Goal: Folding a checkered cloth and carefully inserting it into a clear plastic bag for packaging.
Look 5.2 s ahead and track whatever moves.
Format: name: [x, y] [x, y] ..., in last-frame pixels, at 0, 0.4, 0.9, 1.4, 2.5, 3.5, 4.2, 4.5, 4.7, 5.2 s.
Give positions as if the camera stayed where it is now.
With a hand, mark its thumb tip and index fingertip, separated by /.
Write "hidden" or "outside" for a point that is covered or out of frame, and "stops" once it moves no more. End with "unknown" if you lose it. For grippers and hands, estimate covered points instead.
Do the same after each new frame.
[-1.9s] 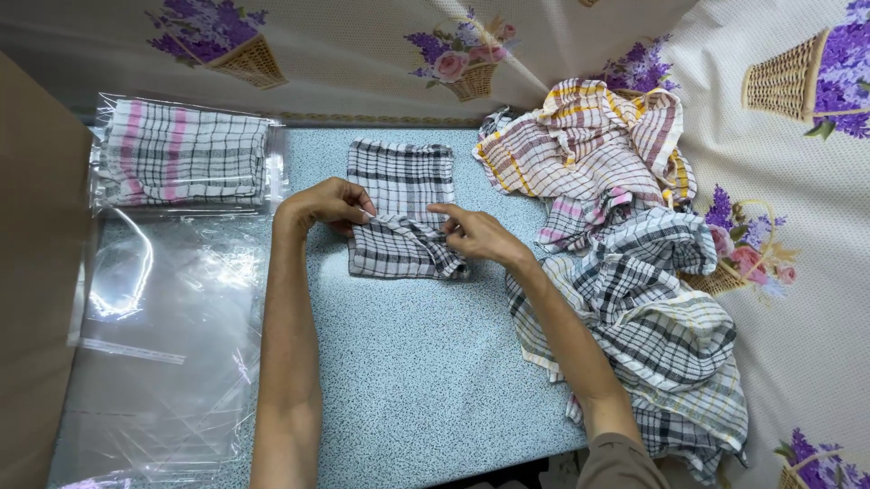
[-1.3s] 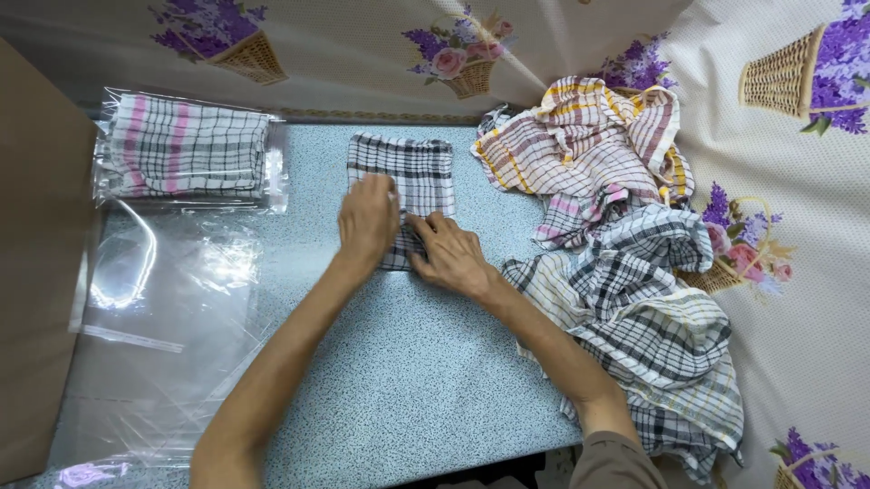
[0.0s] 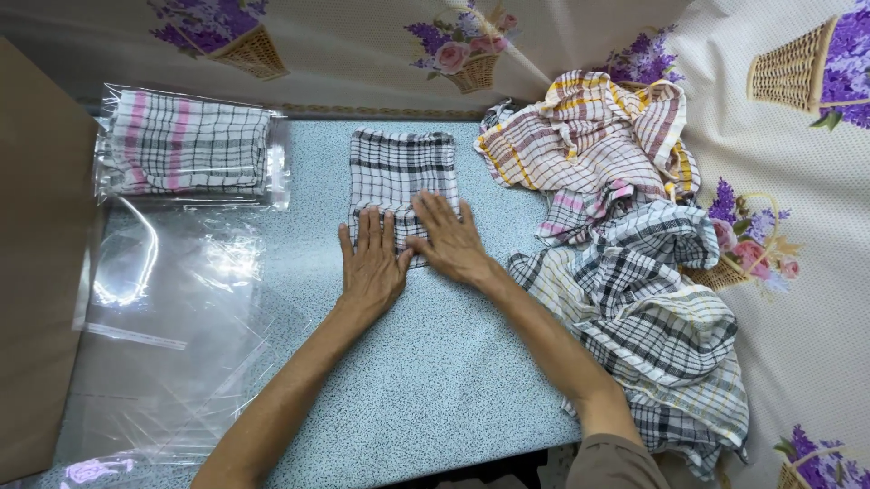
black and white checkered cloth: [404, 197] [403, 197] [404, 200] [404, 203] [411, 243] [414, 269] [408, 272] [408, 267] [409, 267] [408, 258]
left hand: [411, 248]/[389, 218] [411, 246]/[385, 220] [419, 268]/[395, 227] [374, 265]/[392, 243] [372, 293]/[381, 292] [382, 251]/[393, 244] [378, 294]/[380, 289] [367, 245]/[376, 233] [395, 253]/[406, 245] [437, 300]/[448, 284]
right hand: [401, 238]/[413, 201] [418, 227]/[430, 193] [426, 281]/[408, 249] [443, 252]/[439, 254] [467, 280]/[442, 266] [456, 197]/[449, 175] [443, 208]/[437, 199] [447, 202]/[438, 188] [452, 196]/[446, 178] [451, 196]/[445, 179]

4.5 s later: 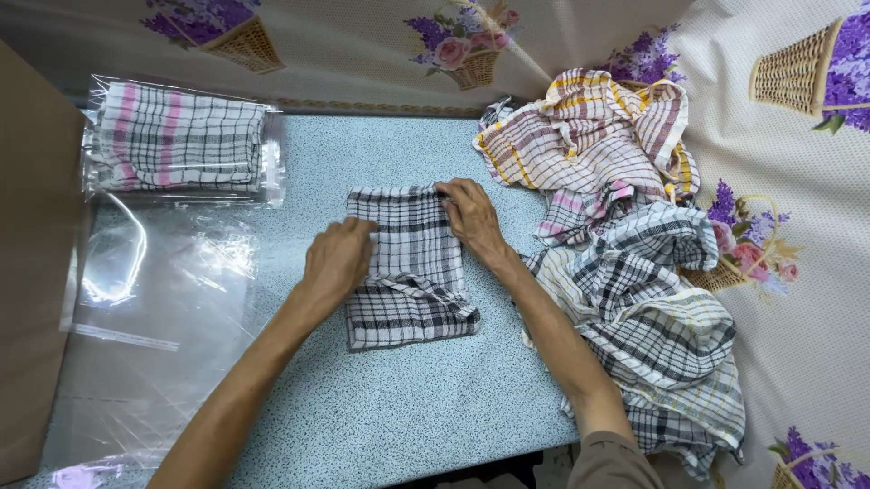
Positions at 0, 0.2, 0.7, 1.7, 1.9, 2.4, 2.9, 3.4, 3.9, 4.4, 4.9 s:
black and white checkered cloth: [406, 268] [408, 267] [406, 258] [406, 238] [408, 238] [409, 227] [407, 229] [410, 226] [409, 225] [403, 231] [404, 262]
left hand: [365, 245]/[374, 233] [393, 254]/[405, 246] [436, 301]/[447, 285] [435, 295]/[419, 271] [433, 291]/[427, 254] [431, 269]/[421, 234] [432, 270]/[421, 233] [430, 271]/[421, 234] [429, 272]/[421, 235] [434, 274]/[435, 246] [345, 196]/[362, 230]
right hand: [446, 201]/[437, 187] [451, 195]/[445, 177] [450, 195]/[445, 177] [445, 269]/[426, 266] [466, 180]/[459, 166] [470, 167]/[463, 143] [394, 180]/[383, 159] [442, 162]/[431, 157] [464, 154]/[456, 145] [428, 189]/[427, 182] [428, 279]/[423, 277]

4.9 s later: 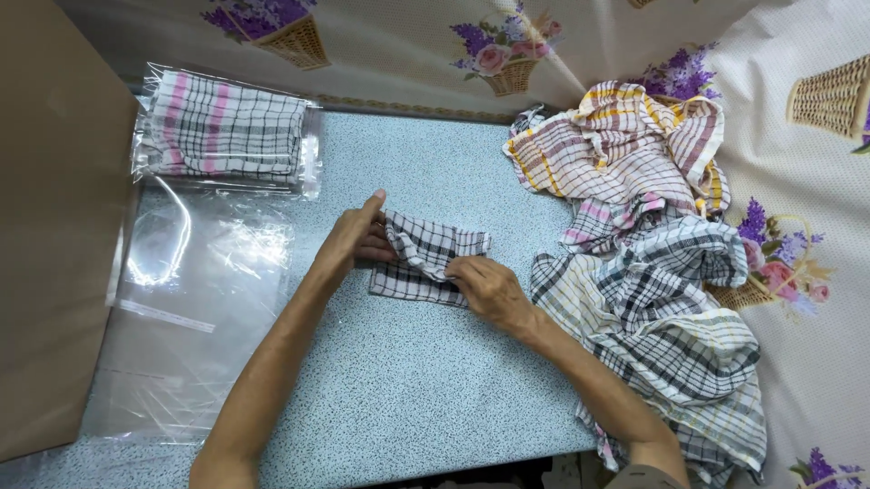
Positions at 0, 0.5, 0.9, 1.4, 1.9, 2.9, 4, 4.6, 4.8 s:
left hand: [378, 192]/[389, 227] [394, 226]/[390, 239] [389, 229]/[390, 239] [389, 246]/[395, 234] [388, 241]/[393, 223] [389, 240]/[389, 237] [386, 273]/[397, 268] [375, 292]/[380, 286] [394, 295]/[376, 286]
right hand: [451, 278]/[447, 275] [447, 297]/[440, 282] [409, 289]/[412, 262] [407, 289]/[406, 257] [402, 301]/[388, 296] [480, 257]/[468, 248] [476, 273]/[464, 265] [451, 309]/[456, 304] [454, 293]/[461, 292]

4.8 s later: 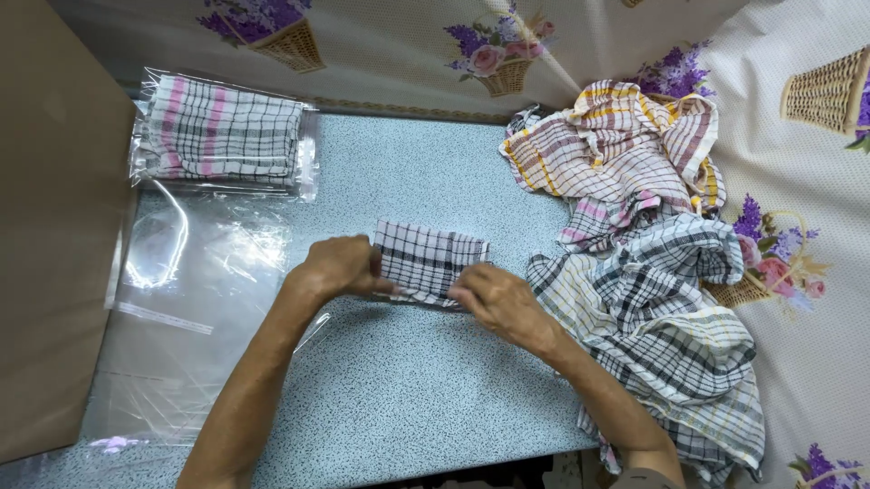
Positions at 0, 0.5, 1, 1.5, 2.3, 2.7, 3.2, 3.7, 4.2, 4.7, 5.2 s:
black and white checkered cloth: [427, 264] [439, 263] [446, 284] [444, 292] [524, 228] stops
clear plastic bag: hidden hidden hidden hidden [229, 261] [232, 236] [391, 208] [388, 214] [393, 222] [390, 217] [391, 213]
left hand: [391, 295]/[374, 287] [440, 271]/[422, 230] [465, 328]/[441, 300] [467, 283]/[458, 252] [229, 202]/[227, 197] [255, 172]/[248, 181] [431, 266]/[437, 262] [423, 248]/[422, 223] [406, 240]/[424, 221] [409, 260]/[419, 226] [399, 230]/[367, 200]
right hand: [451, 293]/[458, 291] [448, 266]/[459, 228] [523, 208]/[521, 194] [454, 280]/[460, 233] [519, 231]/[511, 221] [515, 224]/[510, 218] [515, 226]/[510, 217] [481, 234]/[475, 209] [465, 246]/[465, 214] [459, 252]/[454, 225] [432, 285]/[427, 257]

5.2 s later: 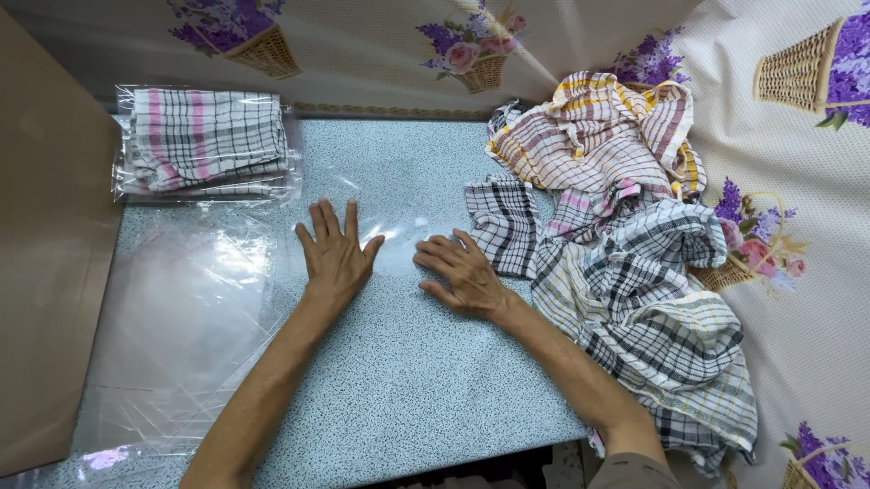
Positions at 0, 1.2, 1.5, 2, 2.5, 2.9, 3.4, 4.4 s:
black and white checkered cloth: [503, 225] [503, 225] [503, 225] [497, 226] [489, 234] [488, 236] [479, 245] [481, 267]
clear plastic bag: [374, 217] [382, 220] [384, 224] [350, 218] [357, 226] stops
left hand: [383, 234]/[350, 206] [412, 271]/[397, 237] [392, 248]/[387, 250] [385, 240]/[383, 244] [389, 229]/[390, 234] [396, 233]/[395, 237] stops
right hand: [418, 287]/[413, 259] [450, 249]/[438, 235] [453, 244]/[443, 233] [454, 237]/[485, 193] [459, 239]/[480, 193] [494, 215]/[502, 186] [496, 224]/[508, 188] [500, 255]/[493, 228]

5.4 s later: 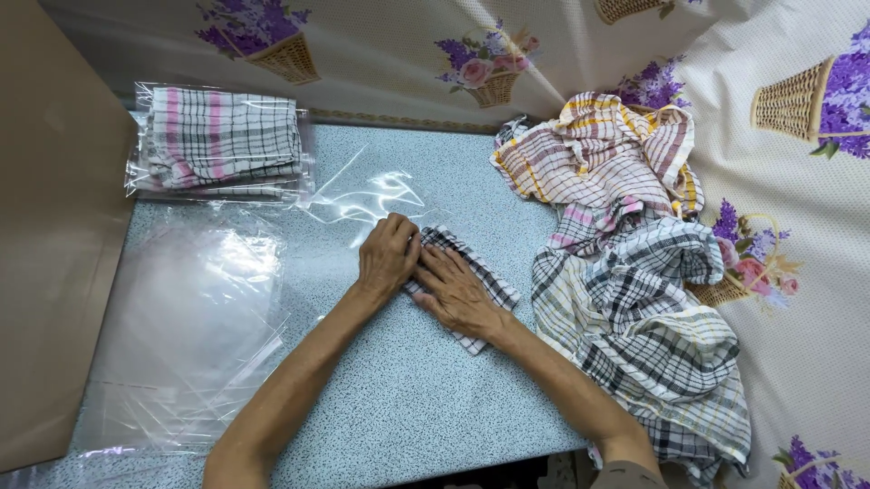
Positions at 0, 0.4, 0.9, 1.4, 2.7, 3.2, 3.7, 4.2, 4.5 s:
black and white checkered cloth: [461, 288] [451, 279] [418, 245] [389, 220] [410, 229] [416, 233] [416, 240] stops
clear plastic bag: [372, 211] [380, 214] [379, 213] [381, 217] [408, 229] [417, 237] stops
left hand: [415, 237]/[411, 239] [421, 237]/[417, 236] [421, 233]/[417, 234] [424, 235]/[418, 235] [452, 260]/[447, 259] [455, 264]/[451, 262] [417, 220]/[406, 198] [418, 233]/[400, 204] [417, 235]/[399, 204]
right hand: [409, 301]/[403, 265] [412, 276]/[413, 242] [373, 238]/[373, 204] [345, 223]/[336, 188] [376, 238]/[373, 205] [382, 242]/[394, 192] [392, 249]/[382, 202] [419, 261]/[423, 221] [419, 299]/[416, 258]

